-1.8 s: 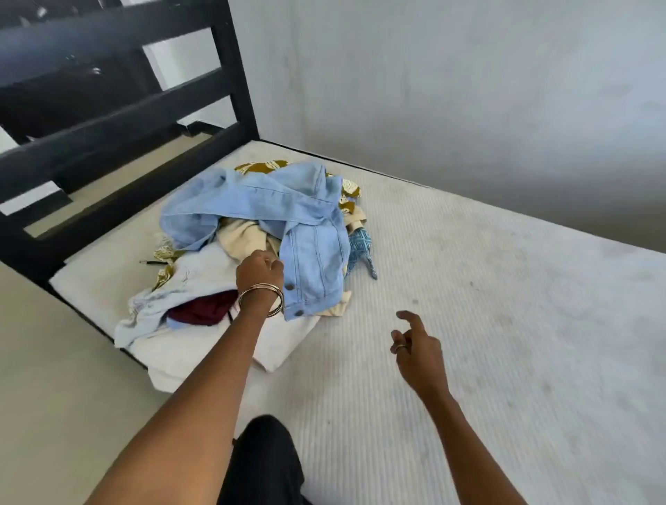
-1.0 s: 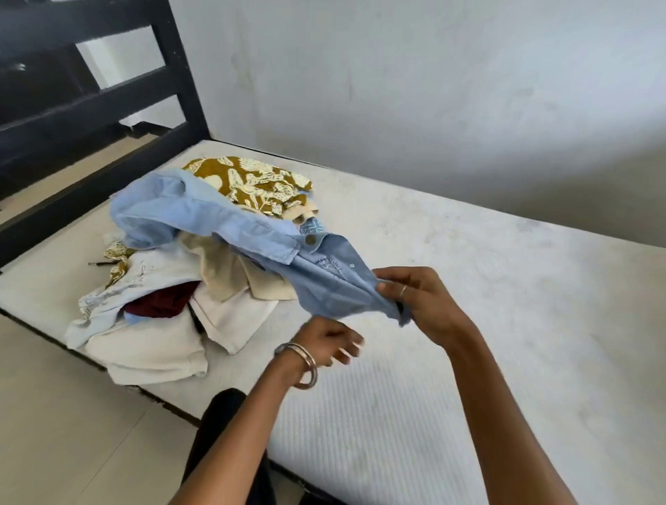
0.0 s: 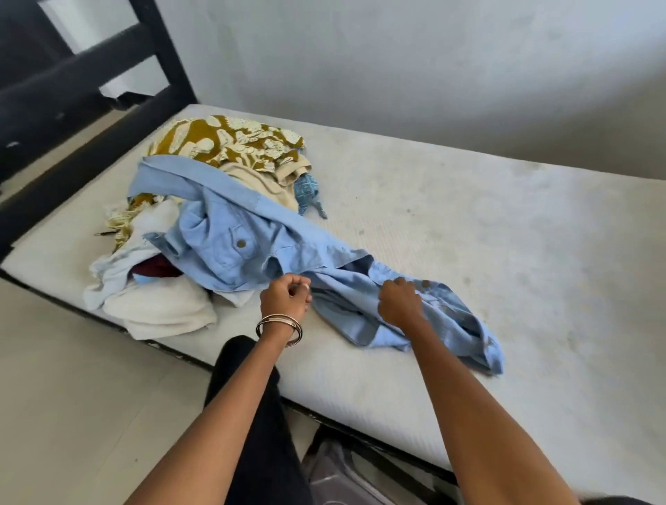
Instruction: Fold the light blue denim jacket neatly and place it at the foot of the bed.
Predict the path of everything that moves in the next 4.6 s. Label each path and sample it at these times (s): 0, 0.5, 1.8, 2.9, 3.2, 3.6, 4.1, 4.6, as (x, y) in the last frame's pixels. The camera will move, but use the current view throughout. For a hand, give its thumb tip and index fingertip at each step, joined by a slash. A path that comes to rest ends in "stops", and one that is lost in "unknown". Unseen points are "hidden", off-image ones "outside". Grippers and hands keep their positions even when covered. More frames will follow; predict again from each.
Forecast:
light blue denim jacket: (291, 255) (299, 248) (423, 361) (413, 370) (414, 355) (422, 366) (419, 359) (412, 353)
left hand: (303, 286)/(310, 286) (352, 288)/(339, 244) (348, 285)/(342, 269) (338, 297)/(338, 283) (334, 276)/(323, 277) (422, 350)/(423, 298) (409, 420)/(394, 394) (401, 386)/(399, 392)
right hand: (387, 302)/(387, 292) (418, 286)/(414, 276) (603, 314)/(606, 305) (537, 347)/(540, 344) (555, 337)/(571, 356) (448, 360)/(444, 357) (433, 410)/(428, 411) (433, 405)/(427, 404)

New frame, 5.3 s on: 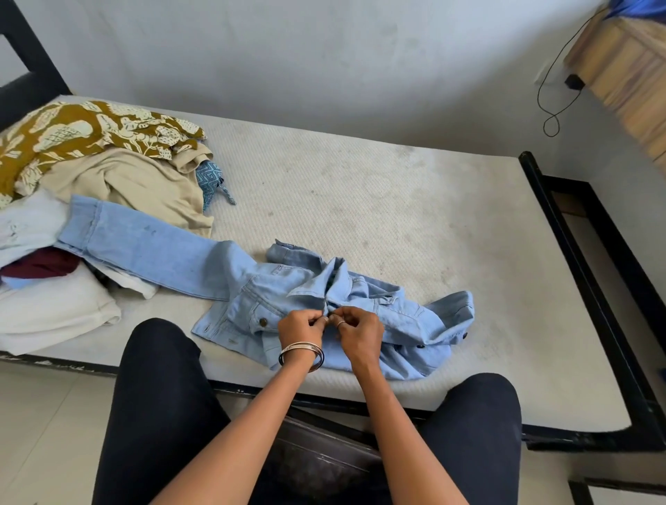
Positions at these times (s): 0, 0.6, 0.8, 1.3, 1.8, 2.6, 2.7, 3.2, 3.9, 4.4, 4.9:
light blue denim jacket: (323, 302) (326, 301) (327, 299) (329, 296) (326, 298) (325, 257) (329, 259) (337, 257) (331, 269) (328, 258) (326, 262)
left hand: (326, 317)/(324, 318) (331, 328)/(326, 322) (333, 322)/(330, 317) (332, 311)/(332, 308) (328, 303)/(334, 300) (286, 297)/(281, 292) (305, 300)/(289, 287) (306, 291)/(305, 291) (312, 287)/(304, 301) (335, 292)/(336, 292) (337, 296)/(336, 292)
right hand: (334, 320)/(331, 317) (340, 324)/(330, 321) (336, 313)/(334, 317) (342, 311)/(339, 305) (333, 306)/(339, 305) (403, 283)/(414, 278) (411, 308)/(427, 303) (408, 303)/(410, 293) (398, 318)/(402, 317) (348, 297)/(352, 297) (349, 293)/(348, 295)

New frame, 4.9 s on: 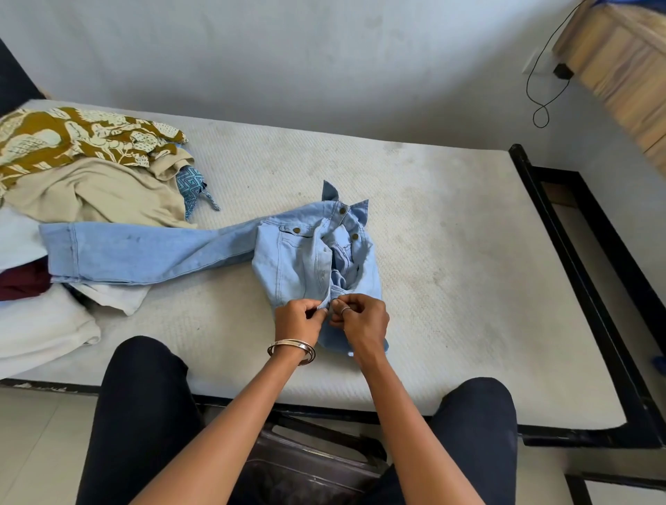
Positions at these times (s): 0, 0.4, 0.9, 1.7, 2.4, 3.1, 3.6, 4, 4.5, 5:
light blue denim jacket: (314, 271) (315, 271) (315, 271) (314, 267) (312, 267) (316, 273) (325, 253) (323, 252) (316, 249) (315, 295)
left hand: (326, 308)/(325, 303) (320, 310)/(323, 307) (329, 312)/(324, 310) (329, 301)/(327, 306) (320, 303)/(319, 302) (295, 340)/(265, 319) (297, 276)/(270, 266) (323, 293)/(294, 266) (238, 267)/(236, 255) (231, 353)/(228, 355)
right hand: (338, 305)/(337, 306) (345, 317)/(335, 307) (337, 312)/(330, 313) (339, 312)/(340, 299) (328, 310)/(329, 289) (358, 350)/(368, 327) (387, 242)/(390, 247) (383, 232)/(388, 229) (407, 199)/(410, 195) (437, 346)/(433, 348)

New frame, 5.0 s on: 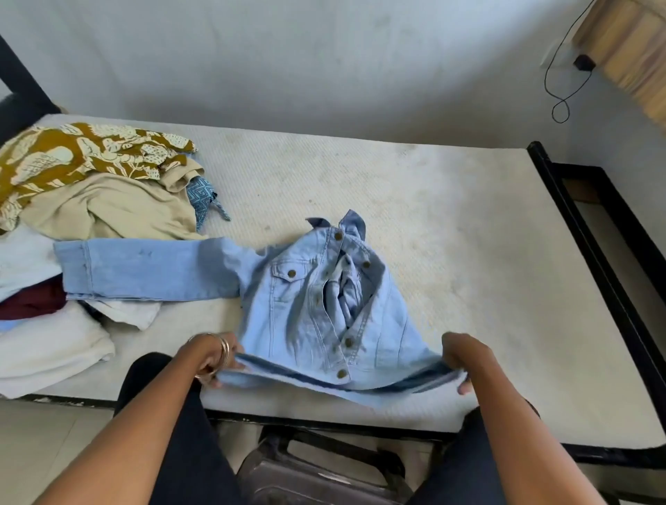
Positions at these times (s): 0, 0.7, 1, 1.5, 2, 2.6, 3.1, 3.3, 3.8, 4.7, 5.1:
light blue denim jacket: (328, 307) (340, 130) (329, 271) (329, 291) stops
left hand: (244, 370)/(241, 372) (214, 152)/(210, 135) (231, 343)/(226, 331) (277, 371)/(285, 346) (303, 373)/(317, 351) (315, 340)/(308, 335) (334, 336)/(319, 340) (332, 338)/(316, 336) (322, 338)/(323, 341) (330, 345)/(330, 340) (326, 342)/(329, 340)
right hand: (458, 362)/(454, 364) (485, 181)/(485, 151) (446, 336)/(439, 327) (389, 353)/(379, 344) (348, 340)/(344, 331) (337, 342)/(334, 339) (346, 347)/(337, 344) (348, 348)/(340, 348) (337, 341)/(331, 340) (346, 342)/(341, 340) (344, 345)/(341, 341)

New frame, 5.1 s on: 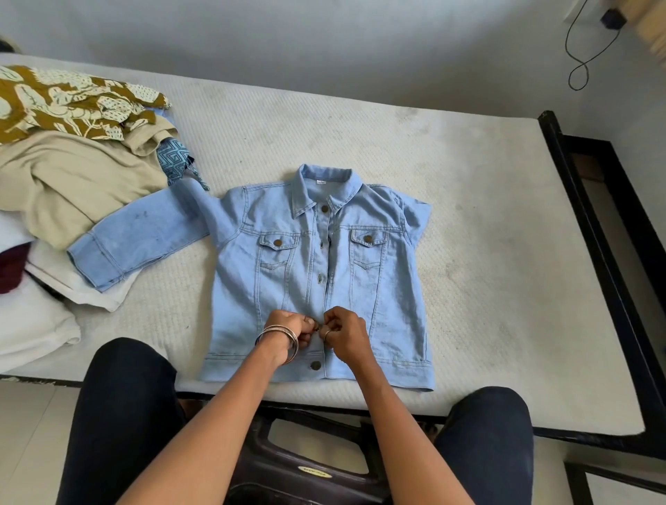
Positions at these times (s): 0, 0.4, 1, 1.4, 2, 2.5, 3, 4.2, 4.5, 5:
left hand: (311, 330)/(313, 329) (300, 310)/(304, 312) (304, 300)/(302, 302) (314, 300)/(311, 297) (313, 298)/(316, 295) (319, 301)/(317, 300) (315, 299)/(318, 299) (318, 253)/(302, 252) (310, 254)/(307, 257) (320, 265)/(318, 260)
right hand: (330, 334)/(326, 329) (329, 355)/(331, 359) (324, 307)/(322, 296) (328, 305)/(321, 300) (326, 304)/(323, 300) (329, 299)/(325, 300) (329, 302)/(328, 297) (330, 265)/(325, 264) stops

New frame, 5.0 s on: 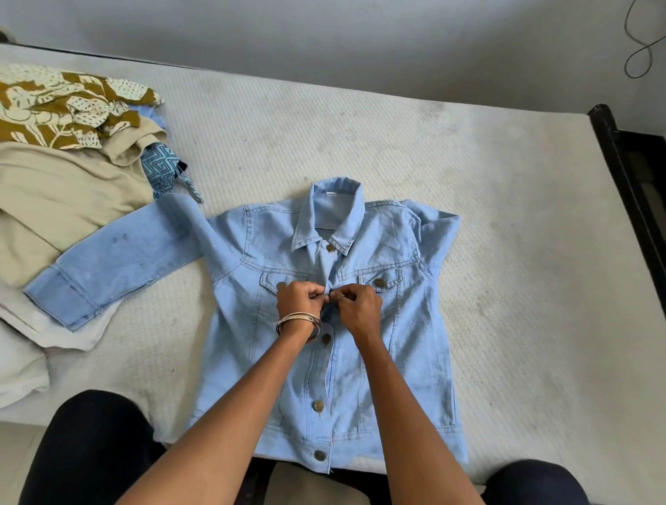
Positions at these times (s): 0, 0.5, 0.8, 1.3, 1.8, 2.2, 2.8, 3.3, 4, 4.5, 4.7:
light blue denim jacket: (327, 323) (328, 324) (328, 326) (327, 328) (325, 345) (320, 340) (347, 144) (332, 265) (568, 128) (334, 309) (324, 309)
left hand: (328, 299)/(326, 292) (333, 297)/(329, 298) (330, 297)/(331, 295) (323, 300)/(322, 297) (286, 271)/(284, 244) (269, 222)/(271, 223) (216, 63)/(200, 24) (163, 79)/(140, 92) outside (169, 247)/(155, 241) (237, 317)/(240, 312)
right hand: (339, 296)/(334, 296) (346, 298)/(351, 309) (344, 291)/(342, 304) (340, 313)/(338, 304) (361, 295)/(353, 296) (377, 235)/(377, 233) (521, 117)/(552, 110) (549, 145)/(599, 147) unknown

